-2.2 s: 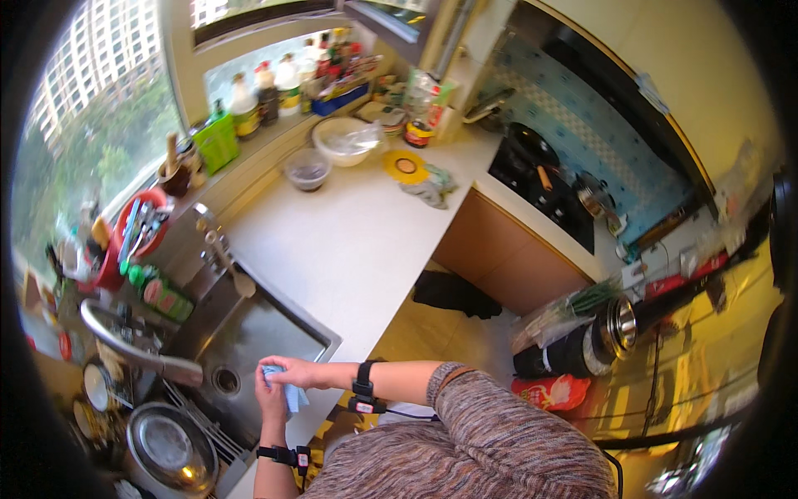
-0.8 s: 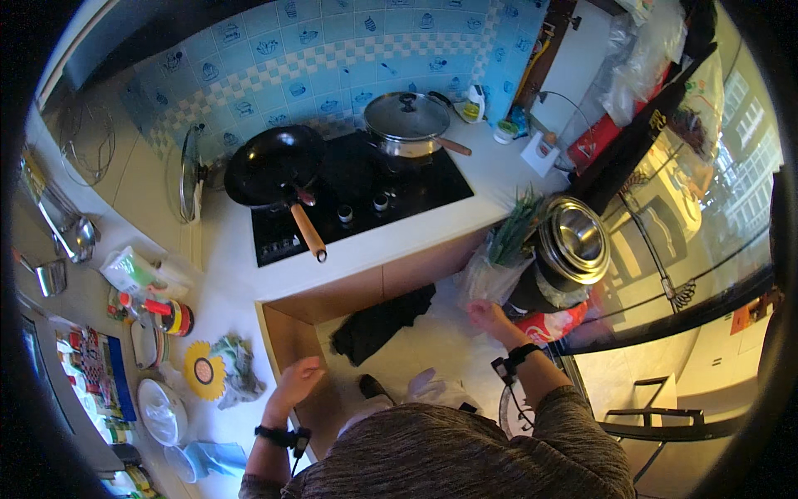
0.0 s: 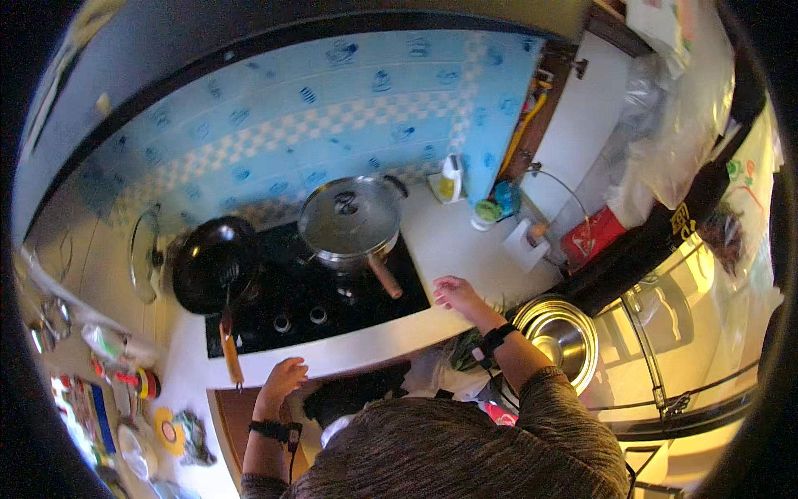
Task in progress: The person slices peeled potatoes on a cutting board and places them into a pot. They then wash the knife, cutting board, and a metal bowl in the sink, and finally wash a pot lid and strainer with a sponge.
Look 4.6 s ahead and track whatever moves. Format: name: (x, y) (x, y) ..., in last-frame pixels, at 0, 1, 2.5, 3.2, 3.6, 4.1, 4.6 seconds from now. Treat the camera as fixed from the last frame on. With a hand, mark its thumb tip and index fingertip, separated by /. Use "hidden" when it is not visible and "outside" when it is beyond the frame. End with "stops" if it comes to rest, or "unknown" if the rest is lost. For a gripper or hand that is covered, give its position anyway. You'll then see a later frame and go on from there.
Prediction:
steel pot with black handles: (350, 232) (355, 227) outside hidden hidden hidden hidden
glass pot lid with black knob: (349, 215) (355, 211) outside hidden hidden hidden hidden
wire strainer with wooden handle: (370, 259) (385, 250) outside hidden hidden hidden hidden
left hand: (306, 368)/(304, 361) (313, 241)/(314, 245) outside unknown
right hand: (440, 286)/(437, 284) (411, 173)/(408, 172) (237, 461)/(232, 461) unknown

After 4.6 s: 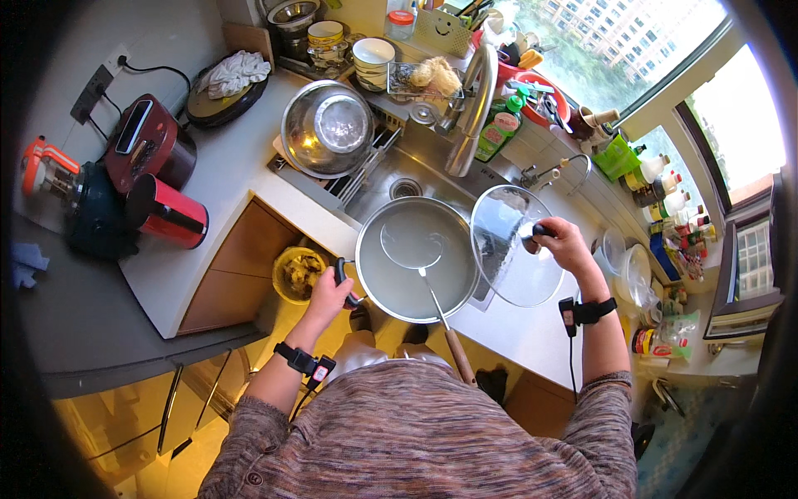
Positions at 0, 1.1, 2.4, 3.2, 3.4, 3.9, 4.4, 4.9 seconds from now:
steel pot with black handles: (416, 259) (413, 263) (424, 246) (411, 232) stops
glass pot lid with black knob: (517, 245) (505, 260) (526, 260) stops
wire strainer with wooden handle: (435, 299) (438, 300) (477, 259) (458, 255) (460, 254) (458, 250) (468, 241) (479, 203)
left hand: (352, 278)/(347, 279) (344, 283)/(339, 280) (364, 241)/(361, 250) (356, 208)/(348, 211) (354, 204)/(346, 206) (353, 199)/(346, 203) (359, 191)/(351, 193) (349, 195)/(343, 194)
right hand: (536, 239)/(536, 228) (499, 252)/(496, 248) (508, 307)/(502, 294) (511, 303)/(500, 289) (515, 298)/(503, 284) (518, 286)/(501, 274) (527, 272)/(506, 258) (538, 248)/(521, 231)

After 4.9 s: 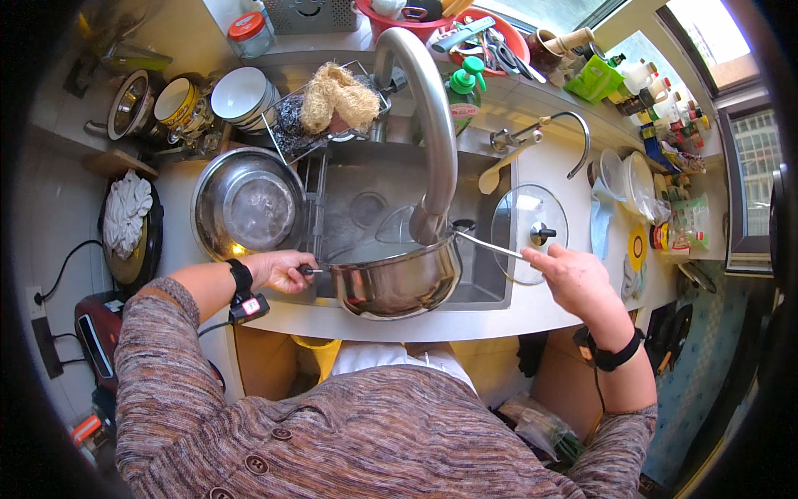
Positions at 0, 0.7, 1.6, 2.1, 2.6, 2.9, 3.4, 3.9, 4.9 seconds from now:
steel pot with black handles: (397, 277) (449, 270) (404, 282) (402, 279) (390, 281) (389, 279) (384, 278) (383, 278) (401, 279)
glass pot lid with black knob: (530, 235) (530, 235) (530, 235) (530, 235) (530, 235) (530, 235) (525, 231) (523, 230) (492, 284)
wire strainer with wooden handle: (468, 237) (478, 201) (468, 266) (459, 303) (455, 311) (435, 293) (429, 293) (429, 293) (451, 294)
left hand: (316, 269)/(311, 274) (373, 298)/(369, 303) (337, 298)/(337, 303) (346, 332)/(343, 333) (351, 348)/(359, 351) (349, 347)/(354, 349) (348, 348)/(355, 347) (347, 349)/(353, 347) (356, 339)/(361, 339)
right hand: (555, 270)/(530, 256) (566, 214)/(542, 203) (550, 296)/(535, 276) (503, 330)/(499, 324) (497, 323)/(481, 323) (528, 255)/(533, 233) (529, 243)/(540, 217) (540, 247)/(549, 227) (514, 269)/(506, 261)

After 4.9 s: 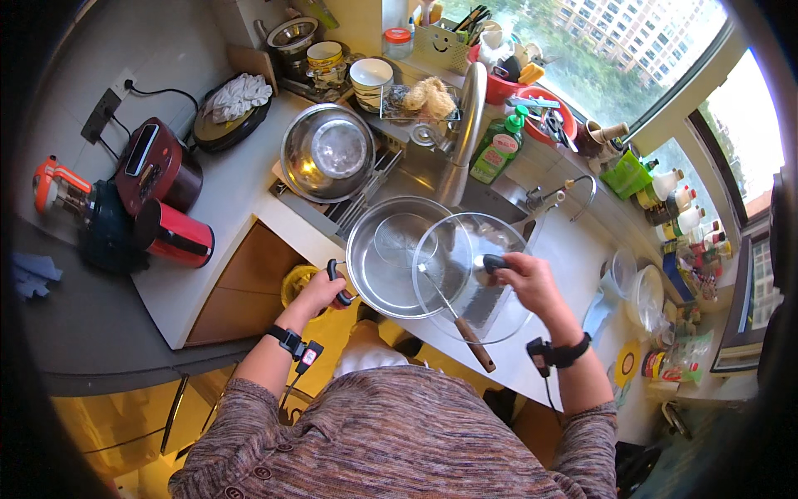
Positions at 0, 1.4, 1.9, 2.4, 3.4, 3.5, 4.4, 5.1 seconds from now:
light blue cloth: (600, 309) (600, 309) (588, 320) (545, 260) (542, 325) (554, 329) (550, 310) (550, 310)
steel pot with black handles: (408, 257) (403, 255) (391, 256) (386, 258) (398, 261) (401, 261) (460, 247) (443, 247)
glass pot lid with black knob: (478, 277) (398, 255) (380, 254) (375, 256) (394, 261) (399, 261) (464, 246) (444, 245)
wire strainer with wooden handle: (440, 293) (431, 299) (411, 299) (404, 303) (425, 304) (429, 301) (478, 287) (456, 290)
left hand: (343, 282)/(347, 287) (335, 282)/(341, 283) (328, 285)/(333, 280) (327, 286)/(329, 285) (334, 290)/(341, 286) (336, 291)/(345, 287) (400, 253)/(399, 251) (393, 250)/(389, 255)
right hand: (500, 272)/(497, 265) (550, 317)/(561, 308) (578, 303)/(592, 292) (518, 269)/(523, 250) (522, 346)/(536, 329) (539, 343)/(555, 328) (534, 247)/(530, 254) (498, 245)/(492, 253)

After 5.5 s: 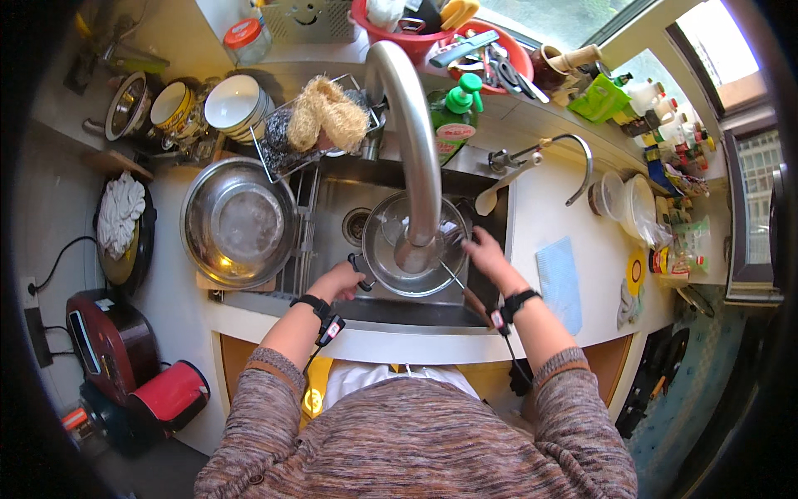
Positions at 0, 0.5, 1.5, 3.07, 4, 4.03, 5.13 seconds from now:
glass pot lid with black knob: (415, 243) (416, 242) (416, 242) (416, 242) (404, 271) (405, 270) (421, 269)
wire strainer with wooden handle: (454, 277) (451, 273) (452, 274) hidden hidden hidden (481, 310)
tan loofah sponge: (325, 115) (325, 115) (325, 115) (426, 301) (429, 286) (428, 287) (481, 274)
left hand: (364, 274)/(357, 280) (357, 136)/(353, 142) (352, 142)/(360, 151) (402, 287)/(404, 275) (378, 277)/(377, 272) (377, 276)/(376, 271) (411, 274)/(421, 260)
right hand: (463, 242)/(474, 228) (478, 312)/(489, 290) (487, 332)/(498, 313) (418, 295)/(417, 265) (422, 261)/(422, 251) (421, 262)/(421, 252) (479, 263)/(478, 253)

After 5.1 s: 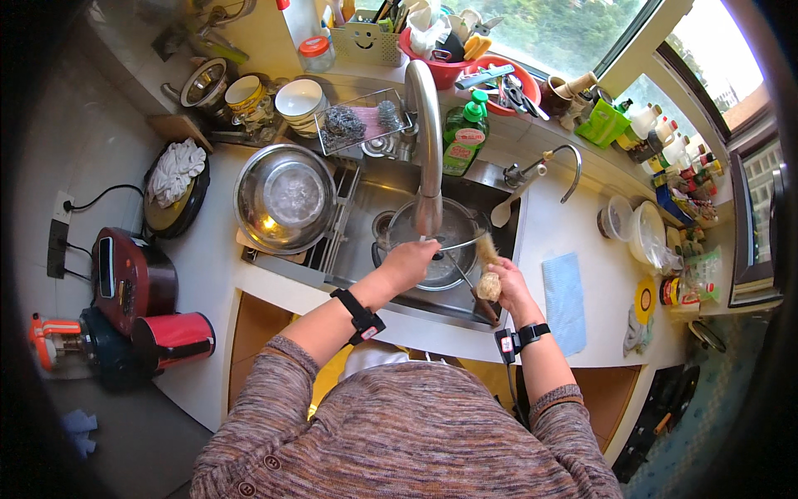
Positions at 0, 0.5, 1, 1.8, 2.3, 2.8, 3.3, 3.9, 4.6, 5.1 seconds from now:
glass pot lid with black knob: (434, 251) (425, 260) (421, 239) (418, 237) (413, 240) (413, 233) (420, 248) (416, 238) (427, 253) (416, 243)
tan loofah sponge: (487, 268) (451, 268) (438, 260) (441, 259) (431, 268) (431, 263) (452, 254) (446, 257) (433, 264) (469, 256)
left hand: (425, 258)/(436, 248) (406, 270)/(413, 267) (388, 268)/(401, 248) (403, 266)/(389, 242) (401, 270)/(386, 244) (405, 273)/(395, 243) (397, 276)/(396, 248) (404, 280)/(401, 246) (405, 282)/(409, 255) (393, 281)/(400, 250)
right hand: (489, 266)/(489, 258) (468, 251)/(461, 262) (451, 255)/(442, 253) (450, 258)/(444, 251) (447, 265)/(441, 258) (452, 257)/(441, 253) (462, 251)/(454, 248) (458, 255)/(450, 251) (429, 287)/(427, 264) (476, 254)/(473, 257)

